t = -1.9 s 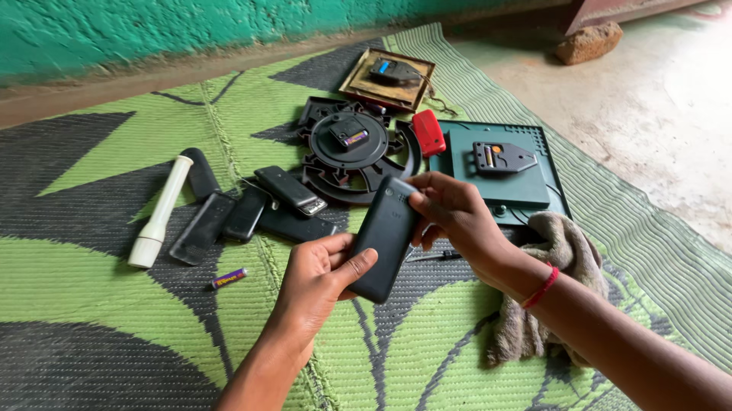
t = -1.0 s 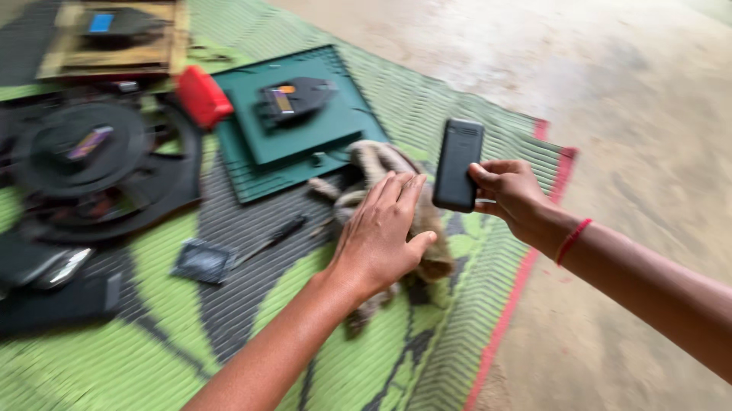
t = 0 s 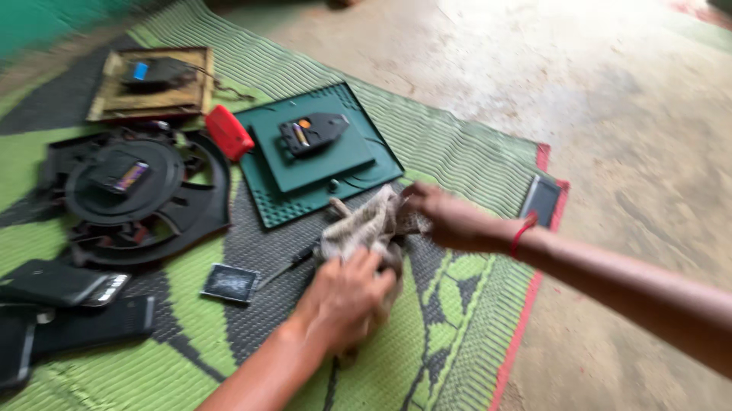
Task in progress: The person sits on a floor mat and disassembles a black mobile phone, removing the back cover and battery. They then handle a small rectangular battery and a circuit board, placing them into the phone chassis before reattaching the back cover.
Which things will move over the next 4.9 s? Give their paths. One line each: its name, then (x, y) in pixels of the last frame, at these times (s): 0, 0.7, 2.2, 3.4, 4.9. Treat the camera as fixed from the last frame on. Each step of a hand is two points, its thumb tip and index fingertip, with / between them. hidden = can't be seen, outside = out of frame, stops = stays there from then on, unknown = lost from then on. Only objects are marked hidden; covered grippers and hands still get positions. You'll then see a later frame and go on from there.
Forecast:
beige cloth rag: (366, 240) (327, 284) (329, 270) stops
worn black phone body: (74, 287) (74, 287) (74, 287) (28, 297) (100, 255)
small black phone back cover: (48, 281) (48, 281) (19, 258) outside outside
phone battery with white label: hidden hidden (86, 289) (26, 286) (99, 247)
left hand: (378, 300)/(380, 285) (226, 401)/(254, 354) outside outside (30, 290)/(66, 268)
right hand: (426, 233)/(401, 210) (304, 264)/(291, 238) (54, 292)/(78, 250) outside/(9, 238) outside/(39, 200)

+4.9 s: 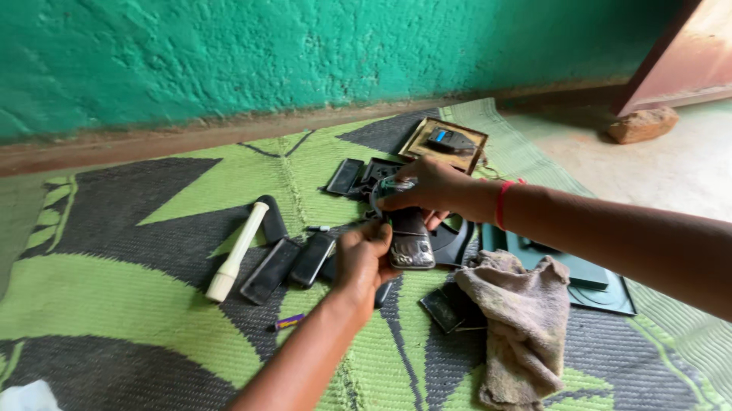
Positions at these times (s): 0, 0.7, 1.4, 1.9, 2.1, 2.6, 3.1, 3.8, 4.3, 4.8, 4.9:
worn black phone body: (407, 225) (368, 232) (356, 230) (353, 233) (361, 230) (365, 241) (360, 241) (341, 242) (326, 257) (319, 267) (319, 268)
phone battery with white label: (406, 220) (365, 226) (349, 224) (348, 230) (352, 222) (369, 209) (383, 218) (376, 232) (386, 262) (352, 251) (352, 251)
left hand: (388, 225)/(399, 222) (349, 237)/(357, 222) (337, 236)/(348, 223) (333, 241)/(341, 225) (340, 238)/(349, 223) (344, 251)/(349, 237) (342, 234)/(351, 243) (343, 256)/(326, 240) (325, 271)/(319, 255) (319, 277)/(317, 265) (319, 277)/(317, 265)
right hand: (383, 205)/(396, 183) (378, 249)/(357, 183) (357, 244)/(341, 191) (359, 251)/(325, 208) (355, 223)/(333, 199) (376, 187)/(380, 194) (373, 203)/(373, 206) (394, 231)/(375, 215) (391, 253)/(392, 253) (464, 338)/(410, 290) (464, 336)/(409, 291)

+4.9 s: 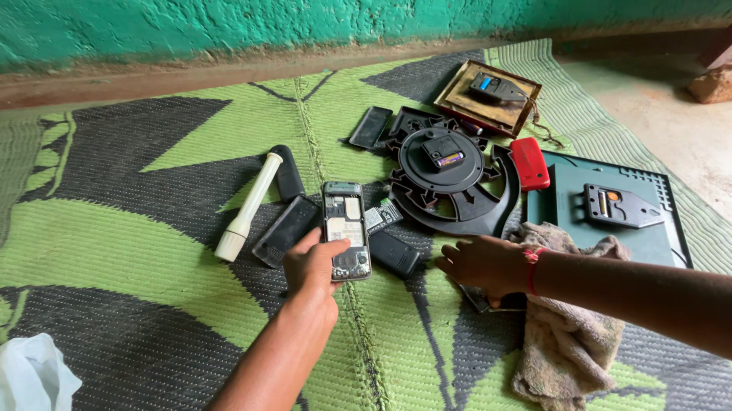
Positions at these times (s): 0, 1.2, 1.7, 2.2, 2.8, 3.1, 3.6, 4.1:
worn black phone body: (345, 231) (376, 221) (383, 214) (391, 212) (406, 202) (399, 204) (387, 207) (386, 211)
scuffed black phone battery: (478, 297) (486, 203) (472, 209) (460, 204) (449, 194) (440, 191) (430, 192) (453, 196)
left hand: (346, 242)/(344, 228) (377, 235)/(370, 212) (383, 228)/(378, 210) (388, 226)/(386, 214) (372, 199)/(389, 203) (368, 200)/(381, 210) (361, 205)/(372, 209) (369, 222)/(359, 209)
right hand: (496, 310)/(439, 259) (477, 186)/(456, 176) (463, 192)/(444, 181) (465, 187)/(441, 169) (462, 190)/(444, 162) (456, 186)/(446, 154) (447, 182)/(442, 154) (455, 191)/(438, 168)

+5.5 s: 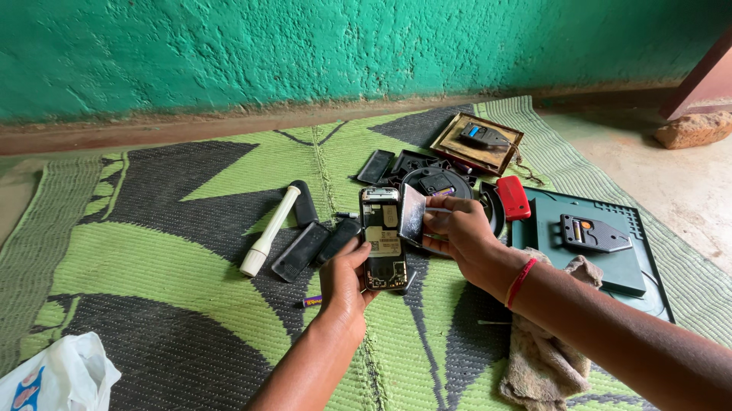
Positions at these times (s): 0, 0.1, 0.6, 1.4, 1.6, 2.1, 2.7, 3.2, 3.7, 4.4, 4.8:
worn black phone body: (383, 239) (384, 238) (388, 241) (382, 223) (377, 220) (376, 222) (371, 229) (368, 229) (414, 293) (382, 225) (383, 223)
scuffed black phone battery: (412, 215) (410, 214) (402, 211) (392, 214) (388, 217) (398, 201) (410, 222) (409, 224) (408, 222) (427, 192) (398, 217)
left hand: (365, 246)/(361, 238) (366, 245)/(362, 237) (374, 252)/(375, 232) (367, 239)/(372, 218) (360, 238)/(367, 220) (357, 239)/(364, 217) (358, 242)/(364, 232) (382, 248)/(382, 248) (404, 268)/(416, 274) (372, 245)/(369, 209) (371, 241)/(366, 210)
right hand: (427, 212)/(419, 206) (426, 213)/(418, 207) (420, 208)/(413, 185) (416, 209)/(408, 187) (411, 215)/(405, 188) (412, 204)/(419, 173) (430, 223)/(421, 213) (402, 234)/(412, 214) (414, 242)/(386, 218) (440, 185)/(440, 172) (412, 204)/(406, 187)

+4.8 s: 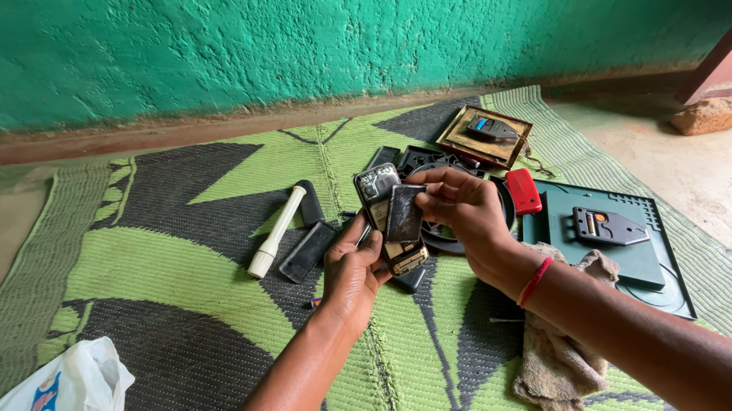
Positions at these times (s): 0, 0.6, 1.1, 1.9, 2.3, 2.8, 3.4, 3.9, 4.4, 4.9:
worn black phone body: (390, 220) (389, 223) (385, 226) (385, 245) (384, 246) (391, 261) (393, 250) (392, 251) (401, 248) (404, 246)
scuffed black phone battery: (405, 213) (397, 225) (390, 229) (389, 249) (388, 253) (394, 268) (400, 255) (398, 253) (408, 256) (410, 254)
left hand: (378, 239)/(372, 208) (376, 236)/(367, 204) (371, 251)/(362, 208) (366, 229)/(377, 235) (363, 229)/(378, 231) (375, 233)/(383, 243) (367, 234)/(380, 241) (369, 239)/(381, 244) (389, 229)/(391, 239) (385, 227)/(390, 236)
right hand: (419, 200)/(412, 183) (405, 208)/(395, 193) (396, 209)/(393, 195) (400, 227)/(389, 216) (387, 232)/(387, 234) (389, 228)/(389, 245) (382, 244)/(390, 219) (391, 256)/(389, 217) (400, 225)/(396, 226) (393, 223)/(389, 239)

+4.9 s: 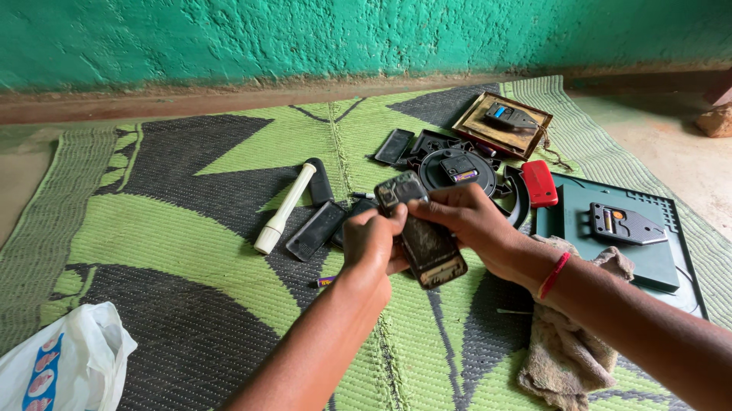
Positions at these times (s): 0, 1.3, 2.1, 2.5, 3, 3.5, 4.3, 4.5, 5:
worn black phone body: (421, 229) (327, 176) (303, 212) (369, 214) (398, 208) (390, 194) (400, 207) (400, 208) (416, 219)
long black phone back cover: (315, 231) hidden hidden (377, 157) (397, 190) (388, 187) (399, 200) (401, 202) (417, 213)
scuffed black phone battery: (427, 237) (327, 173) (305, 213) (371, 216) hidden hidden hidden hidden hidden
left hand: (403, 209)/(407, 218) (315, 152)/(327, 151) (283, 189)/(299, 186) (344, 194)/(367, 191) (370, 179)/(386, 181) (386, 175)/(383, 168) (398, 176)/(400, 174) (405, 183)/(406, 180) (429, 194)/(436, 188)
right hand: (413, 205)/(405, 222) (398, 191)/(390, 184) (347, 204)/(341, 191) (378, 171)/(395, 180) (410, 219)/(407, 171) (418, 203)/(421, 208) (417, 236)/(415, 236) (428, 220)/(427, 221) (409, 165)/(408, 176)

